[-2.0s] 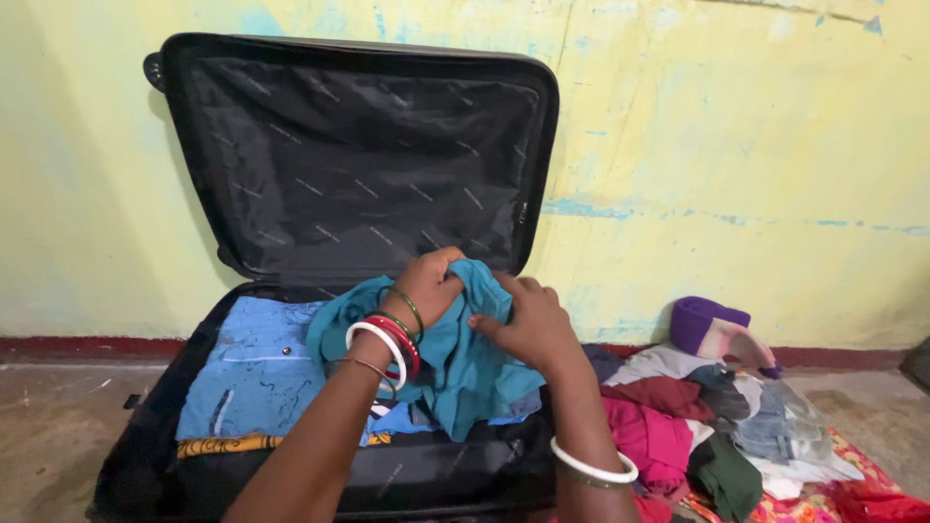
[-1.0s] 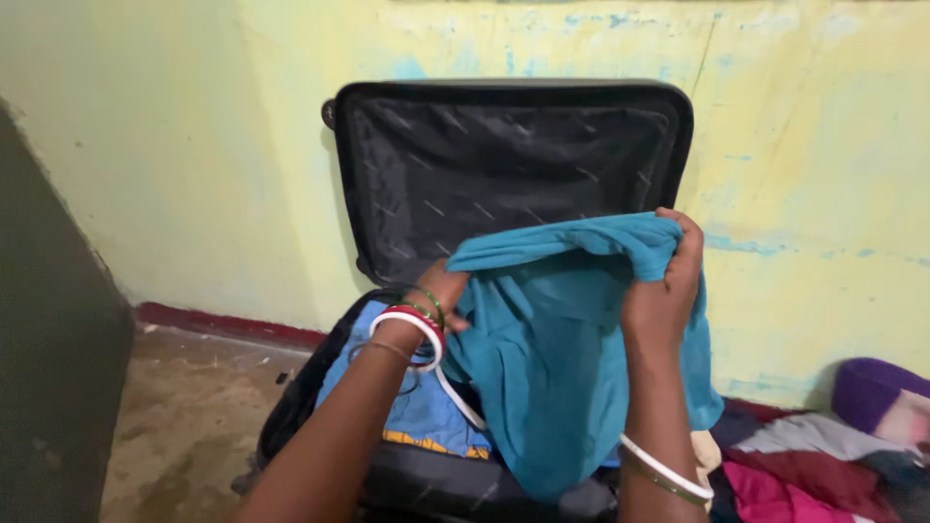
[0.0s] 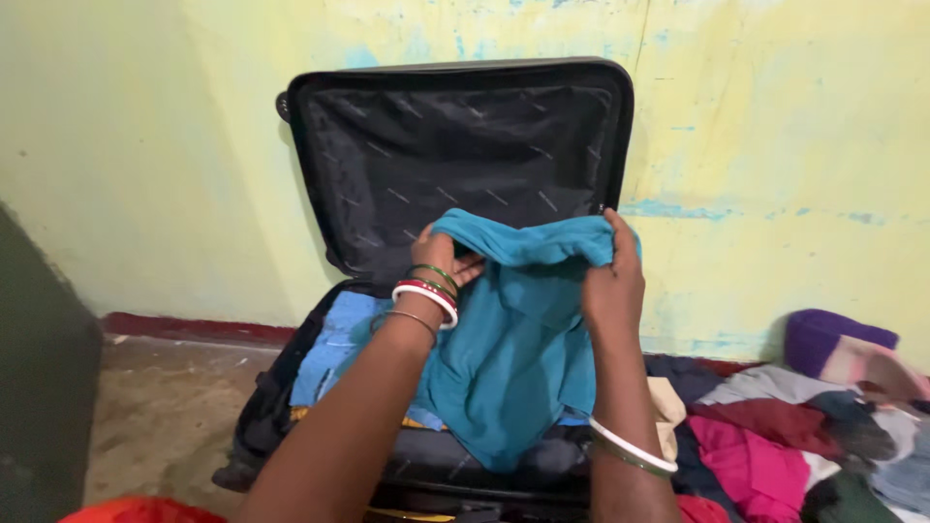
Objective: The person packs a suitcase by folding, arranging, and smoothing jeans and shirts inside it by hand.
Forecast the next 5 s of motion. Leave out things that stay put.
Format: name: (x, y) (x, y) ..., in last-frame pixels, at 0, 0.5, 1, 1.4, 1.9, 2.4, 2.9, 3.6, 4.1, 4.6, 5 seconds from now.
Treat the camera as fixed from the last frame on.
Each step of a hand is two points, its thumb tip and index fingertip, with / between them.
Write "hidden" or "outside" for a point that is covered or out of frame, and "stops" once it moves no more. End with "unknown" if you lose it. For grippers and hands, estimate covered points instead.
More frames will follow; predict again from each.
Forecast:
teal shirt: (516, 327) (508, 309) (395, 219) (378, 210) (459, 262) (484, 302) (468, 375) (478, 388) (443, 376) (448, 366) (440, 358)
left hand: (450, 224)/(449, 217) (414, 189)/(419, 196) (513, 166)/(515, 82) (496, 156)/(510, 95) (466, 187)/(466, 119) (366, 198)/(349, 173) (433, 284)/(425, 268) (500, 315)/(492, 303) (521, 316)/(518, 292) (522, 320)/(517, 295) (517, 318)/(510, 293)
right hand: (602, 244)/(608, 212) (608, 230)/(602, 216) (519, 251)/(545, 199) (461, 338)/(463, 350) (538, 227)/(513, 236) (638, 206)/(659, 177) (563, 278)/(585, 256) (514, 328)/(532, 302) (531, 323)/(531, 300) (562, 275)/(572, 275) (551, 254)/(567, 243)

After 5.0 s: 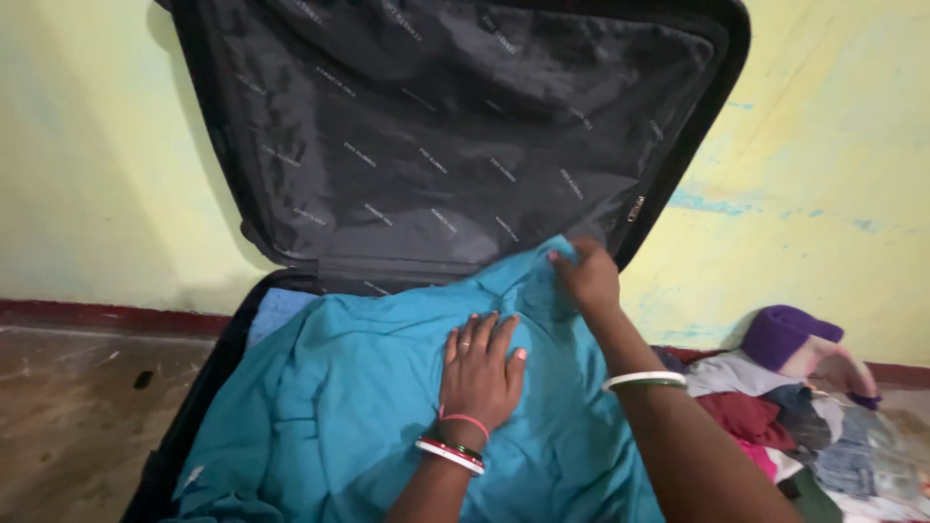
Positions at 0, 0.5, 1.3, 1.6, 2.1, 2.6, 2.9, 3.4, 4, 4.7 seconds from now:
teal shirt: (407, 400) (428, 426) (443, 434) (436, 444) (411, 422) (413, 430) (409, 430) (466, 423) (455, 433) (455, 442)
left hand: (521, 352)/(510, 316) (537, 351)/(527, 320) (372, 290)/(382, 285) (415, 247)/(412, 239) (545, 360)/(542, 333) (538, 377)/(532, 333) (542, 368)/(530, 329) (487, 337)/(484, 300) (458, 329)/(433, 313) (478, 298)/(485, 282)
right hand: (551, 258)/(567, 244) (548, 344)/(531, 299) (547, 421)/(530, 384) (575, 352)/(564, 347) (578, 334)/(599, 354) (575, 324)/(585, 346) (577, 322)/(569, 347) (619, 259)/(605, 266) (571, 323)/(589, 347) (629, 351)/(622, 365)

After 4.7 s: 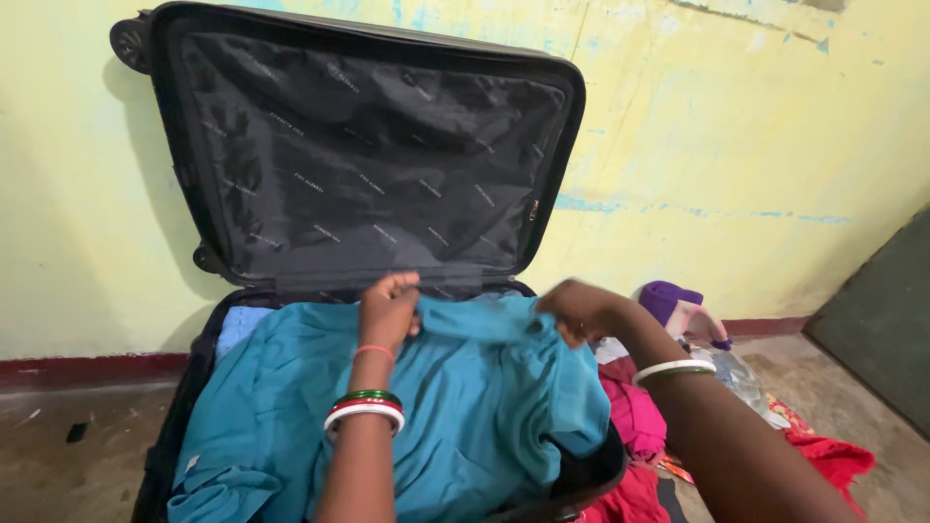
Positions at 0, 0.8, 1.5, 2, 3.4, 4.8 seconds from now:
teal shirt: (414, 407) (402, 423) (399, 419) (397, 410) (421, 419) (411, 411)
left hand: (418, 288)/(422, 275) (366, 329)/(378, 305) (322, 304)/(313, 303) (337, 289)/(323, 261) (443, 339)/(443, 319) (416, 317)/(406, 309)
right hand: (537, 312)/(534, 324) (442, 345)/(456, 304) (446, 347)/(456, 308) (448, 343)/(456, 307) (451, 344)/(457, 307) (525, 314)/(523, 292)

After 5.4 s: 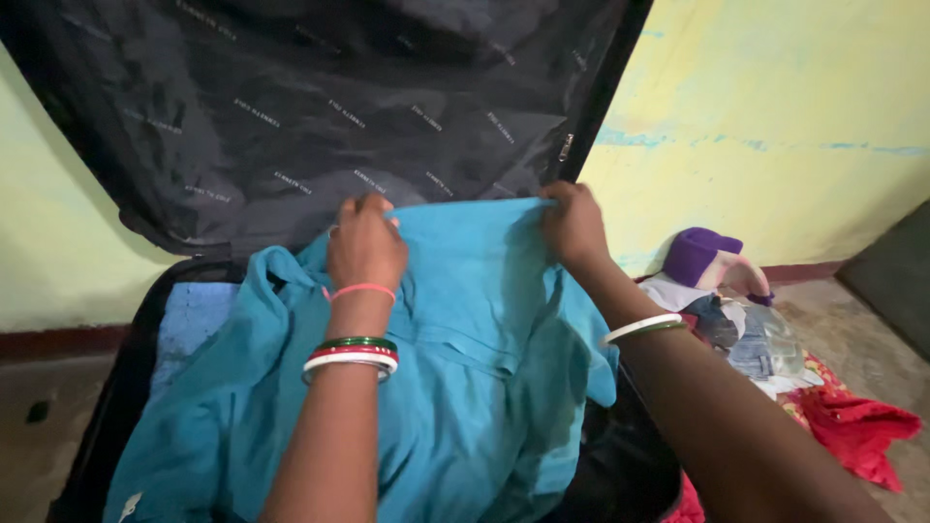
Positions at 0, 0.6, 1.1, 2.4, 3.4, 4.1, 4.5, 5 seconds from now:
teal shirt: (407, 370) (409, 386) (397, 404) (393, 399) (354, 404) (392, 409) (358, 387) (375, 384)
left hand: (392, 219)/(386, 205) (427, 271)/(400, 240) (452, 357)/(437, 300) (412, 280)/(423, 262) (458, 275)/(452, 251) (451, 304)/(427, 253) (462, 327)/(442, 271) (510, 449)/(497, 437)
right hand: (550, 211)/(546, 192) (500, 263)/(499, 239) (516, 379)/(496, 302) (566, 244)/(554, 253) (467, 273)/(464, 253) (486, 284)/(488, 250) (516, 325)/(514, 280) (528, 356)/(545, 342)

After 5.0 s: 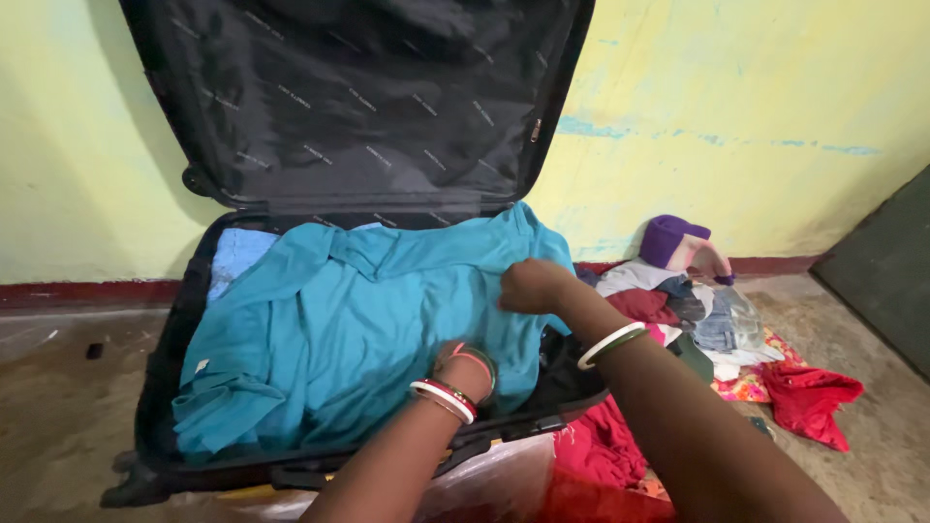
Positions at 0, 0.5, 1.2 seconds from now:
teal shirt: (375, 327) (361, 317) (351, 318)
left hand: (486, 382)/(476, 374) (477, 351)/(467, 355) (467, 268)/(463, 274)
right hand: (504, 308)/(520, 298) (484, 300)/(503, 304) (494, 275)/(475, 263)

